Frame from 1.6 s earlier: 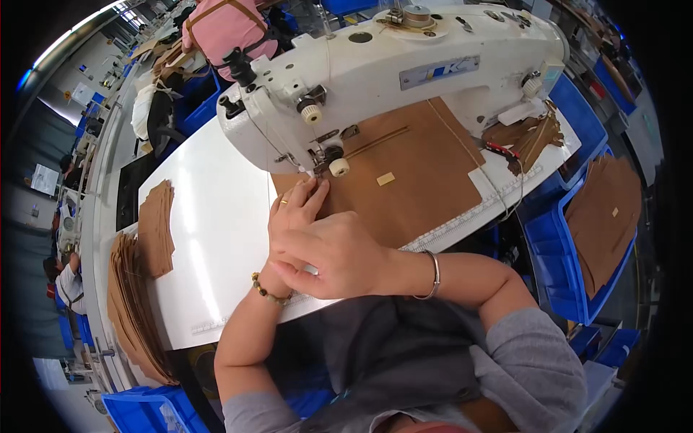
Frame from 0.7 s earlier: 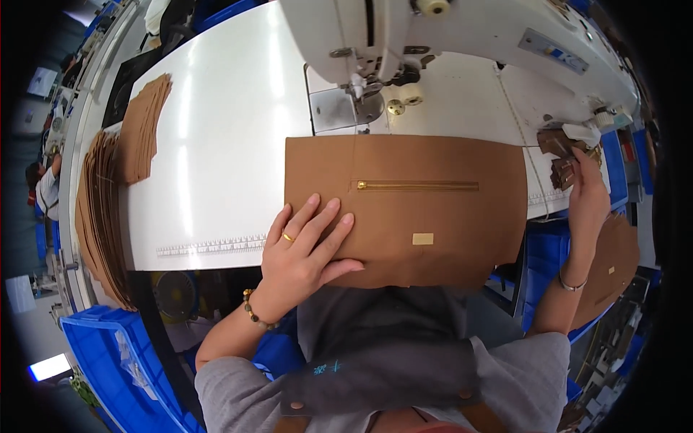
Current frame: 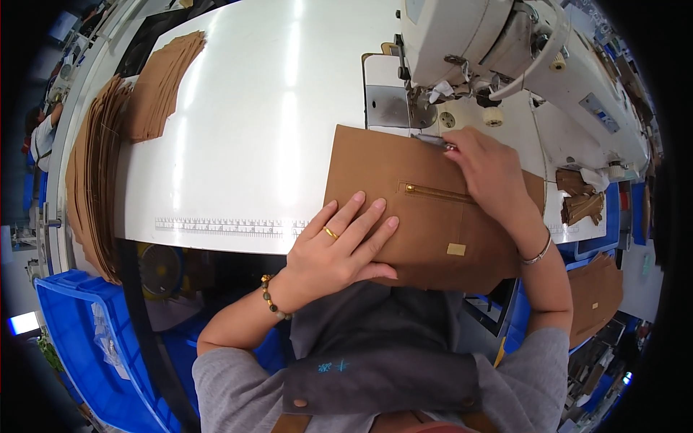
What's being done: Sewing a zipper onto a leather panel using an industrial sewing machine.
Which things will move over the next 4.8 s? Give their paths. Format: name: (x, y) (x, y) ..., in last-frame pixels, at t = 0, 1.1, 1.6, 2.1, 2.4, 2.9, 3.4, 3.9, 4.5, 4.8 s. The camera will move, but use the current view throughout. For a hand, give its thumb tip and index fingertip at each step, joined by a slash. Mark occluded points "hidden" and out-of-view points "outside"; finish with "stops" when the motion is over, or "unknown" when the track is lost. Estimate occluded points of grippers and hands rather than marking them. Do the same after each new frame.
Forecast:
brown leather panel with sewn-in gold zipper: (433, 211) (402, 212) (590, 306) (588, 300) stops
red and black thread snips: (435, 141) (564, 206) stops
brown zipper with gold teeth: hidden hidden hidden hidden (587, 203) (594, 204) (482, 234) (455, 221) (437, 221) (438, 220)
left hand: (390, 272)/(390, 219) (352, 279)/(337, 199) (332, 247)/(315, 185) (339, 247)/(326, 193) (343, 248)/(332, 198) (347, 246)/(336, 204) (346, 233)/(347, 211) (367, 229)/(374, 196) (401, 111)/(389, 107) (395, 103)/(389, 101)
right hand: (448, 152)/(449, 139) (469, 193)/(492, 182) (614, 337)/(609, 343) (582, 190)/(581, 181) (589, 198)/(589, 189) (607, 206)/(609, 199) (490, 244)/(494, 246) (462, 223)/(461, 207) (452, 209)/(444, 190) (454, 207)/(445, 190)

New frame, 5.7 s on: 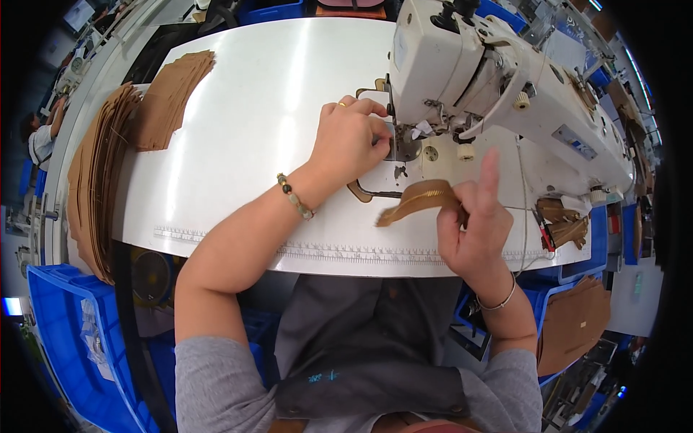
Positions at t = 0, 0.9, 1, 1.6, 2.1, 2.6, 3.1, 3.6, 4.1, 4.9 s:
brown zipper with gold teeth: (424, 196) (420, 216) (411, 249) (388, 266) (404, 276) (403, 276) (401, 276) (424, 300) (418, 240) (408, 222)
small brown rectangular lining piece: (170, 101) (170, 101) (170, 101) (170, 101) (170, 101) (174, 95) (260, 122) (337, 225) (405, 229) (408, 225)
left hand: (380, 142)/(384, 137) (379, 141)/(381, 136) (370, 134)/(373, 130) (373, 156)/(387, 134) (352, 113)/(366, 97) (153, 120)/(155, 124) (223, 126)/(236, 108) (295, 236)/(296, 202) (365, 222)/(372, 197) (361, 195)/(395, 161)
right hand: (450, 201)/(471, 144) (440, 210)/(439, 173) (431, 239)/(419, 214) (423, 253)/(413, 235) (420, 249)/(415, 236) (422, 243)/(411, 231) (426, 241)/(414, 228) (436, 279)/(427, 265) (431, 194)/(415, 182) (415, 183)/(405, 166)

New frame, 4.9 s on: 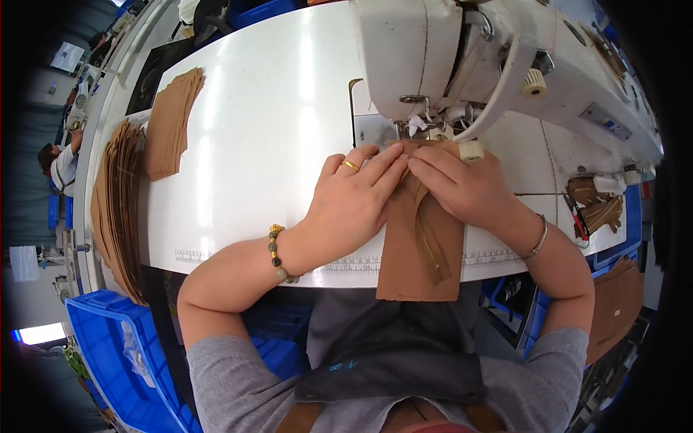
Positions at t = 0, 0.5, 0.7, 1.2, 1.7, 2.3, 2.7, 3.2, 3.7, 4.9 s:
brown zipper with gold teeth: (422, 222) (427, 224) (426, 222) (422, 216) (429, 239) (438, 275) (428, 223) (420, 213) (421, 218) (421, 219)
small brown rectangular lining piece: (422, 225) (433, 224) (432, 222) (433, 216) (430, 217) (430, 213) (434, 213) (434, 208) (433, 211) (435, 218)
left hand: (371, 196)/(402, 156) (395, 204)/(400, 157) (395, 201)/(401, 155) (389, 217)/(401, 184) (380, 303)/(401, 289) (403, 216)/(397, 166) (404, 219)/(395, 174) (399, 221)/(394, 166) (394, 219)/(398, 163) (397, 221)/(400, 165)
right hand: (427, 178)/(414, 160) (434, 169)/(419, 151) (433, 169)/(417, 152) (434, 161)/(412, 148) (430, 292)/(410, 276) (452, 268)/(442, 245) (430, 199)/(417, 180) (422, 190)/(411, 169) (423, 189)/(412, 170) (425, 194)/(413, 157)

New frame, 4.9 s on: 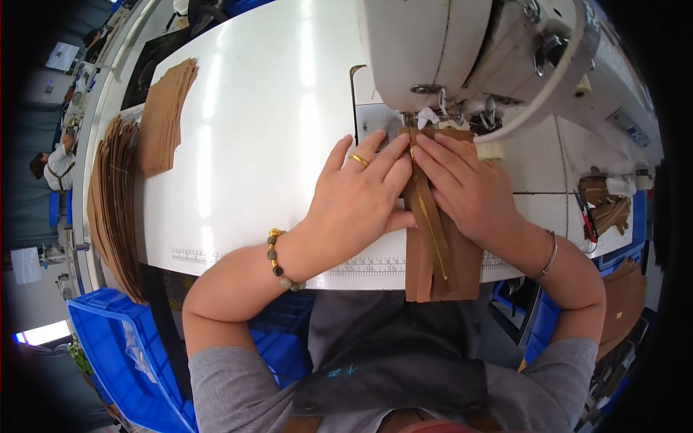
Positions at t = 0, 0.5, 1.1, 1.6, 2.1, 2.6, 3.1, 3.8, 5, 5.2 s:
brown zipper with gold teeth: (428, 216) (432, 206) (434, 210) (420, 200) (419, 198) (420, 199) (425, 212) (424, 206) (416, 235) (415, 237)
small brown rectangular lining piece: (444, 219) (447, 214) (447, 212) (448, 205) (447, 205) (448, 211) (447, 211) (446, 208) (468, 265) (469, 265)
large brown leather panel with zipper slot: (110, 206) (110, 206) (110, 206) (110, 206) (110, 206) (110, 206) (110, 206) (108, 214) (375, 250) (377, 247)
left hand: (402, 217)/(406, 158) (410, 207)/(408, 153) (409, 219)/(428, 176) (399, 256)/(422, 224) (402, 264)/(419, 228) (416, 284)/(422, 236) (239, 248)/(219, 224) (90, 221)/(90, 225) (407, 206)/(411, 156) (401, 190)/(407, 148)
right hand: (432, 190)/(420, 150) (436, 183)/(426, 141) (446, 207)/(445, 180) (426, 292)/(419, 283) (420, 302)/(421, 292) (416, 210)/(410, 153) (422, 235)/(418, 151) (422, 232)/(421, 149) (427, 211)/(417, 168) (428, 216)/(417, 170)

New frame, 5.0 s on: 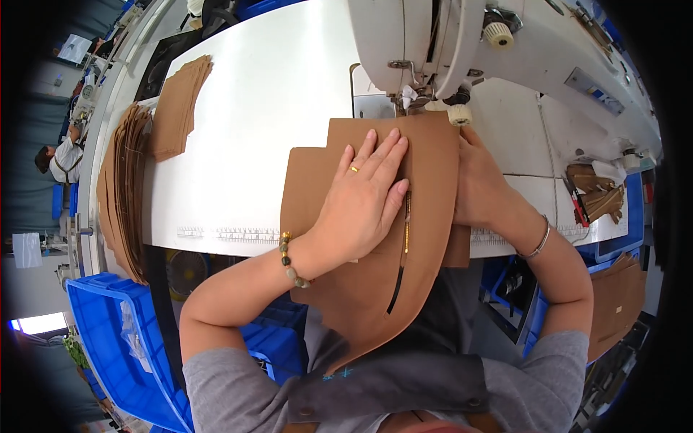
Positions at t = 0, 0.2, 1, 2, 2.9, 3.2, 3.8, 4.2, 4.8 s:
brown zipper with gold teeth: (408, 216) (407, 218) (406, 210) (412, 190) stops
large brown leather panel with zipper slot: (370, 229) (372, 229) (375, 217) (376, 200) stops
left hand: (399, 186)/(402, 141) (394, 173)/(399, 136) (385, 123)/(383, 100) (388, 164)/(399, 130) (386, 156)/(397, 136) (394, 152)/(400, 134) stops
right hand: (419, 194)/(408, 153) (420, 199)/(409, 155) (423, 199)/(407, 146) (424, 207)/(410, 142) (425, 195)/(413, 150) (425, 195)/(409, 145) (423, 197)/(408, 149) (426, 200)/(407, 149) (443, 183)/(429, 152)

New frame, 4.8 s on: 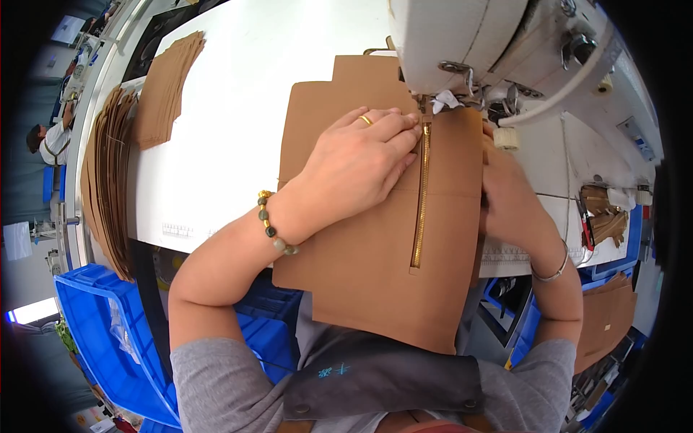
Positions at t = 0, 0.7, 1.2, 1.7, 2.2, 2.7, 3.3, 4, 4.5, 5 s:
small brown rectangular lining piece: (476, 259) (476, 253) (474, 253) (480, 251) (481, 251) (481, 251) (483, 214) (481, 249) stops
left hand: (406, 157)/(416, 131) (413, 170)/(415, 131) (408, 170)/(412, 129) (413, 168)/(416, 125) (413, 167)/(419, 123) (413, 165)/(417, 123) (413, 165)/(416, 123) (411, 177)/(415, 128) (410, 195)/(422, 152) (412, 195)/(416, 146)
right hand: (457, 193)/(446, 157) (430, 184)/(435, 130) (427, 186)/(431, 129) (432, 181)/(434, 123) (432, 180)/(434, 123) (432, 178)/(436, 127) (514, 95)/(501, 87) (430, 186)/(429, 133) (430, 194)/(429, 132) (430, 202)/(429, 142)

